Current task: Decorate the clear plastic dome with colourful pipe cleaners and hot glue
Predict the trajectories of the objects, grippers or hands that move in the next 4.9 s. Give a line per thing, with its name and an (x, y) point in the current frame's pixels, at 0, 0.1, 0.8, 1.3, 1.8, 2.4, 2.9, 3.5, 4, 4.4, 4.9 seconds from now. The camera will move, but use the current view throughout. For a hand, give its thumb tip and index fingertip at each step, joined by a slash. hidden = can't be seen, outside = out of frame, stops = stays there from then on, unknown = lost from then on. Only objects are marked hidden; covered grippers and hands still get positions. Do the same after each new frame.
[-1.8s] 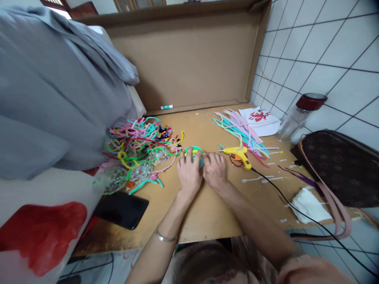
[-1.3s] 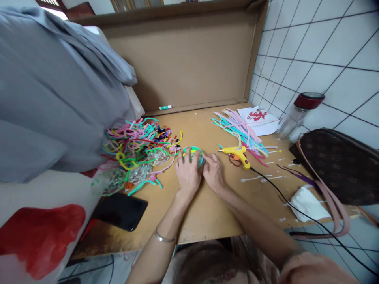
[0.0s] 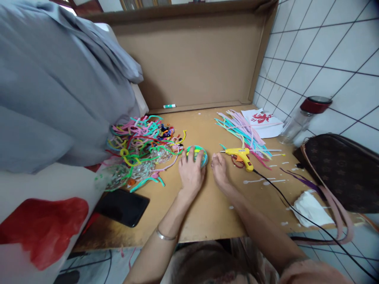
left hand: (201, 165)/(202, 152) (202, 164)/(201, 152) (202, 163)/(202, 151) (202, 163)/(202, 151) (207, 164)/(201, 149) (193, 157)/(197, 150) (189, 154)/(190, 152) (187, 154)/(191, 153) (184, 156)/(189, 154) (186, 158)/(190, 154) (186, 162)/(192, 154)

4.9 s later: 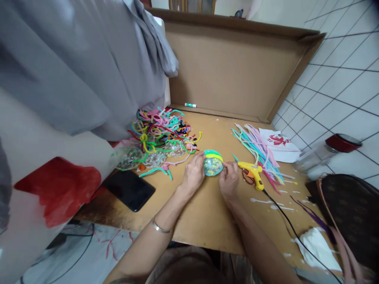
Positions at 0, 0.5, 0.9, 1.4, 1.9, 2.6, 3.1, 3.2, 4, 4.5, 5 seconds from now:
clear plastic dome with teal and green trim: (213, 163) (212, 162) (211, 162) (212, 162) (214, 164) (217, 167) (216, 170) (215, 169) (220, 168) stops
yellow pipe cleaner: (213, 156) (213, 155) (214, 155) (213, 155) (216, 157) (223, 161) (220, 161) (219, 161) (221, 163) (219, 161) (217, 160)
left hand: (200, 163)/(207, 157) (204, 161)/(207, 155) (216, 169)/(207, 155) (215, 169)/(206, 155) (217, 173)/(211, 157) (214, 167)/(211, 157) (218, 165)/(217, 163) (216, 164)/(216, 159) (207, 160)/(209, 163) (204, 158)/(203, 161) (204, 159)/(204, 159)
right hand: (226, 170)/(220, 165) (226, 171)/(219, 165) (225, 170)/(220, 165) (225, 168)/(224, 161) (227, 168)/(222, 162) (222, 161)/(220, 158) (222, 164)/(214, 157) (221, 163)/(213, 158) (232, 161)/(233, 153) (227, 168)/(229, 160) (227, 164)/(227, 162)

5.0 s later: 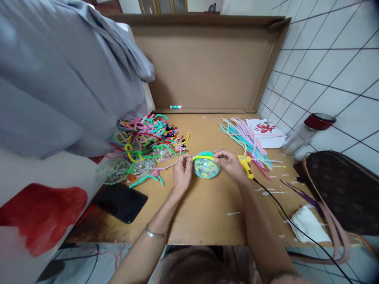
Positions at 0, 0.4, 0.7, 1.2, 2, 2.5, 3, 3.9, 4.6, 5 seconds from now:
left hand: (191, 159)/(191, 159) (192, 162)/(198, 160) (199, 163)/(201, 161) (197, 162)/(200, 164) (196, 163)/(198, 165) (195, 163)/(197, 165) (196, 163)/(198, 164) (201, 163)/(203, 162) (201, 164)/(203, 161) (201, 167)/(204, 166)
right hand: (214, 160)/(214, 158) (214, 160)/(209, 158) (213, 159)/(211, 157) (210, 158)/(212, 158) (219, 152)/(217, 152) (220, 160)/(221, 161) (220, 162)/(214, 161) (215, 159)/(214, 162) (215, 159)/(214, 160) (217, 159)/(217, 160)

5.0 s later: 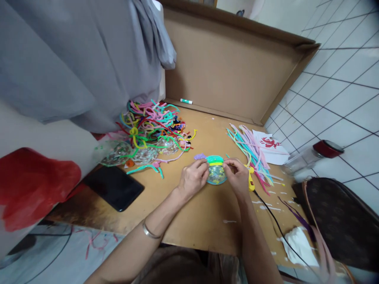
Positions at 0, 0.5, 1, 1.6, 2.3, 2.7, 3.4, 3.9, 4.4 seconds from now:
clear plastic dome with teal and green trim: (216, 170) (216, 171) (216, 169) (210, 166) (211, 167) (211, 167) (209, 166) stops
yellow pipe cleaner: (216, 164) (217, 165) (216, 163) (211, 160) (212, 161) (212, 161) (211, 160) stops
left hand: (207, 168)/(210, 168) (210, 167)/(210, 168) (211, 166)/(206, 167) (200, 160)/(199, 159) (201, 163)/(201, 164) (200, 163)/(200, 165) (196, 162)/(195, 163) (196, 162)/(195, 163) (199, 160)/(198, 162)
right hand: (224, 164)/(223, 165) (225, 165)/(226, 163) (226, 164)/(227, 163) (222, 167)/(222, 162) (223, 165)/(222, 166) (223, 164)/(222, 166) (220, 167)/(222, 163) (220, 167)/(221, 164) (217, 169)/(220, 162)

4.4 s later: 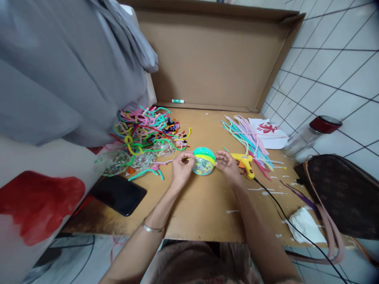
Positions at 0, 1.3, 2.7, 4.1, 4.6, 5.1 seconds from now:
left hand: (194, 157)/(193, 159) (196, 160)/(194, 160) (202, 159)/(198, 161) (200, 158)/(198, 153) (206, 160)/(199, 153) (204, 158)/(200, 161)
right hand: (213, 163)/(217, 155) (212, 159)/(213, 157) (210, 161)/(212, 158) (215, 156)/(217, 165) (212, 155)/(213, 154) (201, 153)/(199, 155)

